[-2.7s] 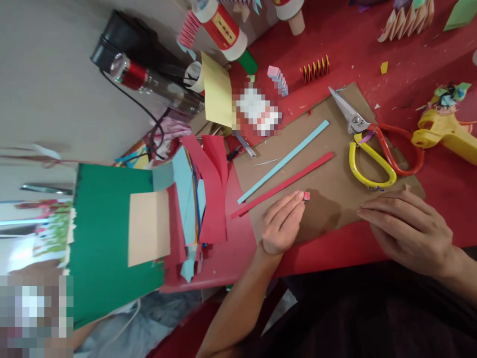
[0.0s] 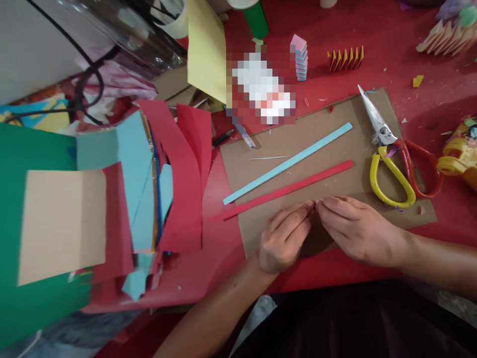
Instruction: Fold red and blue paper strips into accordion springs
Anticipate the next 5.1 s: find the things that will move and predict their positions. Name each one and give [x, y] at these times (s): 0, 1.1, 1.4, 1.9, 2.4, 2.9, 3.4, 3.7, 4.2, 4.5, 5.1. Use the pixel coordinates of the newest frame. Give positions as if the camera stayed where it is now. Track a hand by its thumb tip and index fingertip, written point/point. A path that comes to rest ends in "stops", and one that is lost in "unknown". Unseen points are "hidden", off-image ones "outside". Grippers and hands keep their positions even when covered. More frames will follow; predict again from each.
left hand: [305, 221]/[319, 218] [309, 215]/[315, 215] [314, 218]/[311, 200] [310, 221]/[306, 201] [308, 215]/[321, 216] [308, 219]/[322, 217] [306, 210]/[308, 207] [308, 212]/[317, 214] [308, 219]/[317, 213] [308, 221]/[314, 209] [307, 221]/[315, 208]
right hand: [326, 223]/[318, 218] [362, 181]/[340, 194] [371, 180]/[350, 194] [366, 181]/[344, 198] [369, 188]/[350, 204] [328, 212]/[320, 214] [323, 215]/[316, 220] [325, 212]/[315, 218] [328, 220]/[316, 216] stops

